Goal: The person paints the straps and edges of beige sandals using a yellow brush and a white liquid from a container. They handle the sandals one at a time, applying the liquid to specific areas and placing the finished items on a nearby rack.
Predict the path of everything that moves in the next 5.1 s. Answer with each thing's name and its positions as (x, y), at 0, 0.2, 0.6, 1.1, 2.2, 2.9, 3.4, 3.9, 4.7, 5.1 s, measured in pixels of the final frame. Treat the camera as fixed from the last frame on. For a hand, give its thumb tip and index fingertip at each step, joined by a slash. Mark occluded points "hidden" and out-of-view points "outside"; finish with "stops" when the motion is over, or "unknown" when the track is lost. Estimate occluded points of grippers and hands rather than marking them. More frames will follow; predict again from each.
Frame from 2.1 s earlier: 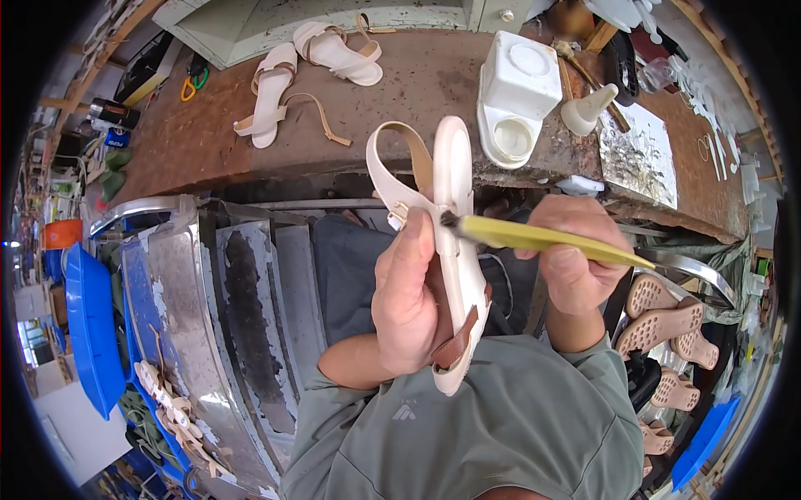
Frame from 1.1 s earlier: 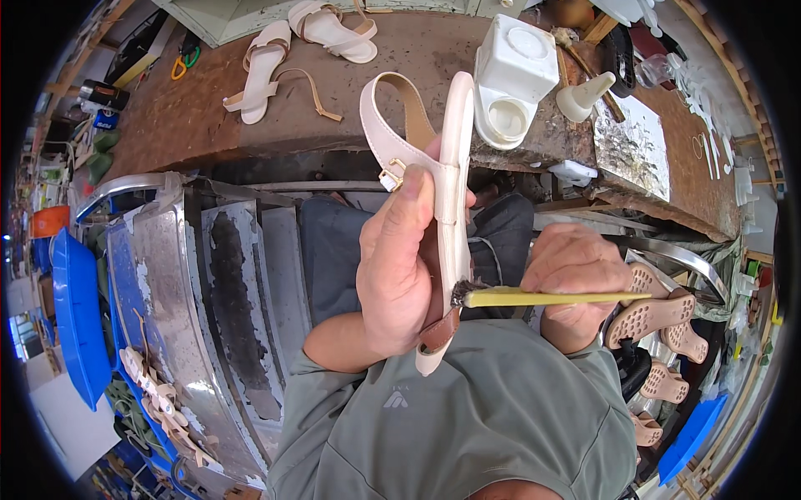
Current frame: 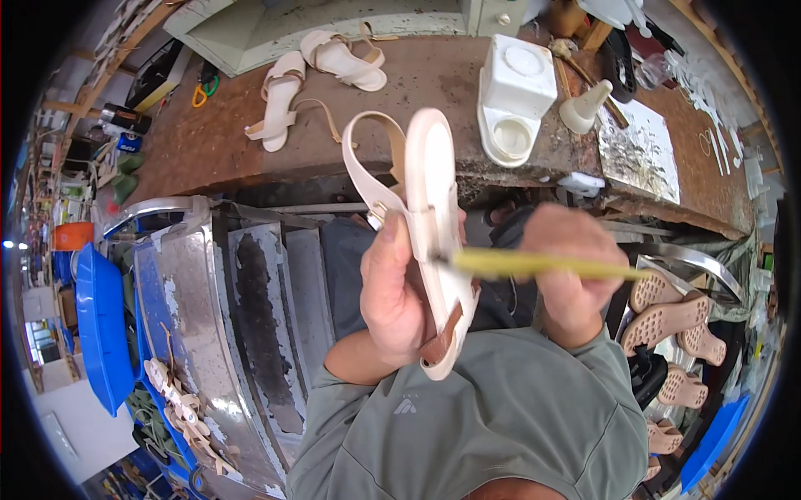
beige sandal with brown strap: (436, 244) (440, 255) (386, 212) (345, 142) (336, 257) (335, 258) (365, 122) (375, 128) (399, 206) (389, 235)
yellow brush: (536, 265) (548, 196) (550, 233) (510, 210) (536, 347) (553, 341) (554, 140) (539, 151) (503, 255) (502, 316)
left hand: (371, 220)/(433, 185) (371, 231)/(446, 189) (314, 187)/(356, 138) (250, 179)/(305, 112) (427, 300)/(422, 265) (423, 309)/(422, 271) (375, 131)/(386, 143) (383, 141)/(391, 129) (395, 280)/(396, 294) (374, 316)/(415, 276)
right hand: (531, 279)/(533, 258) (546, 201)/(542, 176) (556, 231)/(541, 208) (488, 192)/(481, 206) (519, 343)/(527, 320) (553, 369)/(551, 336) (545, 136)/(540, 136) (528, 149)/(527, 149) (489, 267)/(495, 243) (489, 328)/(497, 303)

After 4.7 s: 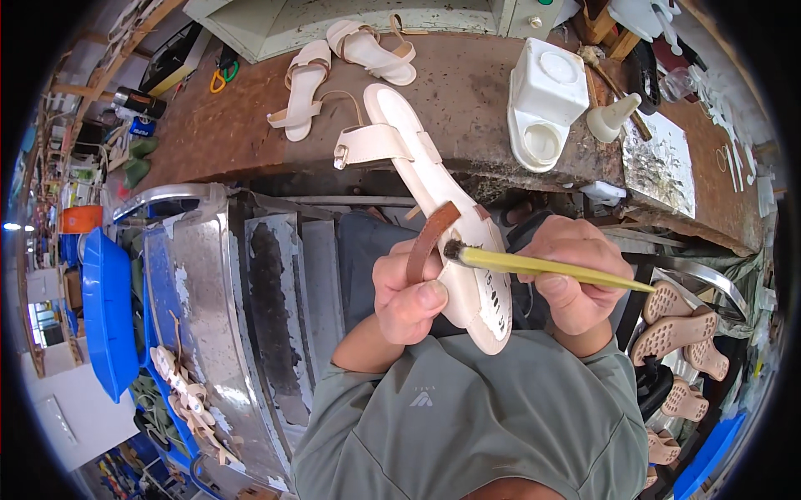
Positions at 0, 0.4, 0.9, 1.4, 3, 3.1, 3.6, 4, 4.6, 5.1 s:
beige sandal with brown strap: (441, 210) (433, 240) (442, 247) (411, 250) (389, 248) (401, 246) (363, 242) (386, 298) (414, 236) (419, 266)
yellow brush: (544, 267) (539, 327) (552, 376) (567, 360) (574, 226) (519, 263) (561, 368) (517, 211) (539, 224) (581, 258)
left hand: (435, 286)/(431, 299) (413, 322)/(455, 283) (427, 338)/(468, 281) (443, 379)/(434, 368) (392, 355)/(401, 329) (363, 339)/(399, 282) (357, 313)/(374, 213) (300, 316)/(325, 309) (389, 311)/(355, 264) (437, 299)/(450, 284)
right hand: (529, 278)/(538, 255) (525, 337)/(536, 314) (537, 386)/(547, 369) (555, 365)/(561, 352) (564, 239)/(552, 216) (514, 274)/(508, 248) (552, 365)/(555, 337) (496, 190)/(481, 202) (530, 177)/(512, 189) (608, 271)/(578, 235)

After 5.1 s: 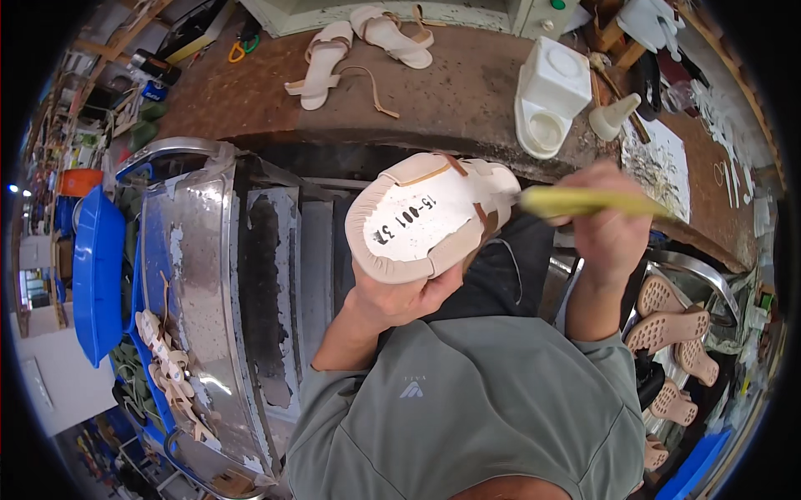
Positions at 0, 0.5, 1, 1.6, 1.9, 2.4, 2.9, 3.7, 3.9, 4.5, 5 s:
beige sandal with brown strap: (432, 210) (441, 217) (445, 213) (445, 211) (439, 216) (410, 226) (415, 211) (397, 94) (392, 107) (440, 116) (454, 131)
yellow brush: (588, 203) (549, 326) (566, 270) (542, 293) (537, 315) (506, 359) (573, 337) (514, 190) (512, 195) (555, 176) (565, 147)
left hand: (446, 248)/(463, 226) (458, 275)/(462, 232) (424, 263)/(423, 221) (438, 265)/(442, 238) (446, 259)/(456, 227) (451, 262)/(441, 225) (423, 252)/(432, 227) (415, 176)/(376, 120) (451, 180)/(446, 112) (442, 151)/(455, 151) (445, 159)/(463, 161)
right hand: (613, 213)/(585, 183) (521, 343)/(524, 325) (551, 320)/(552, 289) (544, 321)/(547, 303) (523, 350)/(526, 320) (501, 391)/(495, 364) (557, 356)/(557, 312) (497, 159)/(488, 177) (496, 168)/(488, 185) (552, 148)/(536, 169) (557, 145)/(557, 140)

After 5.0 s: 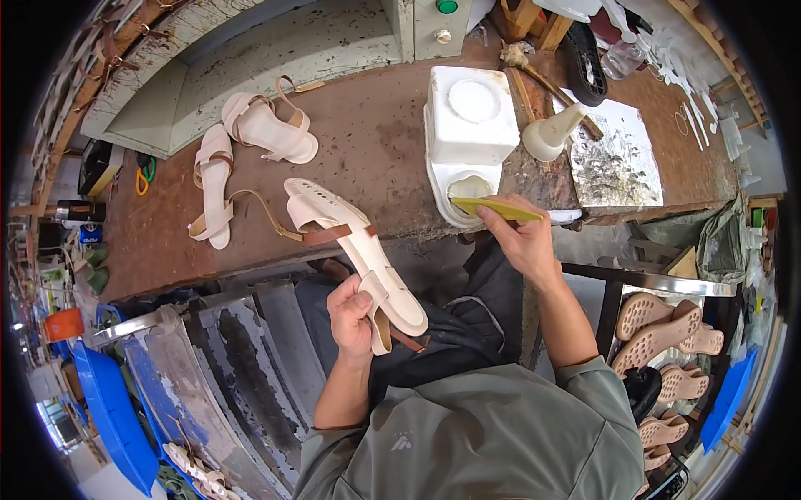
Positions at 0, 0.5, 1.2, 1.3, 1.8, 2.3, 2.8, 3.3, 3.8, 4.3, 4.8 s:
beige sandal with brown strap: (358, 250) (378, 282) (363, 397) (364, 406) (370, 436) (374, 448) (374, 477) (369, 476) (360, 436) (256, 431) (240, 126)
yellow brush: (496, 209) (528, 268) (485, 394) (489, 404) (504, 440) (512, 443) (510, 464) (521, 425) (469, 413) (480, 374) (431, 274)
left hand: (357, 295)/(380, 277) (405, 359)/(425, 354) (411, 451)/(432, 437) (412, 455)/(428, 444) (405, 467)/(417, 449) (411, 478)/(413, 463) outside/(427, 481) outside/(423, 484) (348, 492)/(374, 476) (273, 441)/(303, 404) (254, 303)/(243, 301)
right hand: (485, 211)/(484, 202) (524, 269)/(517, 256) (478, 403)/(481, 385) (480, 413)/(485, 399) (495, 449)/(499, 436) (501, 449)/(501, 440) (502, 471)/(505, 463) (504, 426)/(507, 420) (451, 423)/(432, 406) (471, 359)/(453, 361) (399, 255)/(401, 272)

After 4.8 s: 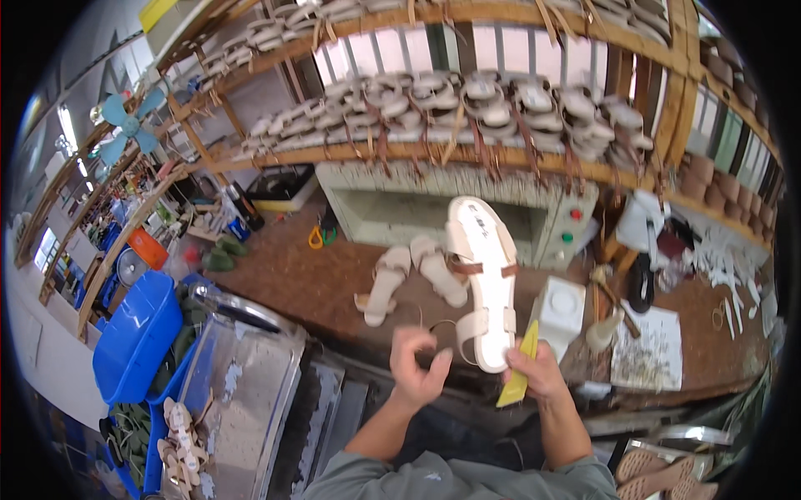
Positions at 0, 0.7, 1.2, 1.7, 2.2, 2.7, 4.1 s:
beige sandal with brown strap: (486, 278) outside outside outside outside hidden hidden
yellow brush: (518, 366) (695, 248) (713, 326) (695, 322) (675, 319) (618, 298) (487, 355)
beige sandal with ankle strap: (437, 271) (437, 271) (437, 271) (437, 271) (437, 271) (437, 271) (470, 442)
left hand: (443, 345)/(438, 342) outside outside outside (649, 19)/(650, 24) (405, 349)/(403, 341) (469, 420)/(483, 421)
right hand: (509, 353)/(505, 363) (687, 219)/(665, 224) (717, 293)/(701, 298) (698, 289)/(681, 297) (690, 286)/(669, 292) (631, 290)/(618, 287) (480, 363)/(477, 353)

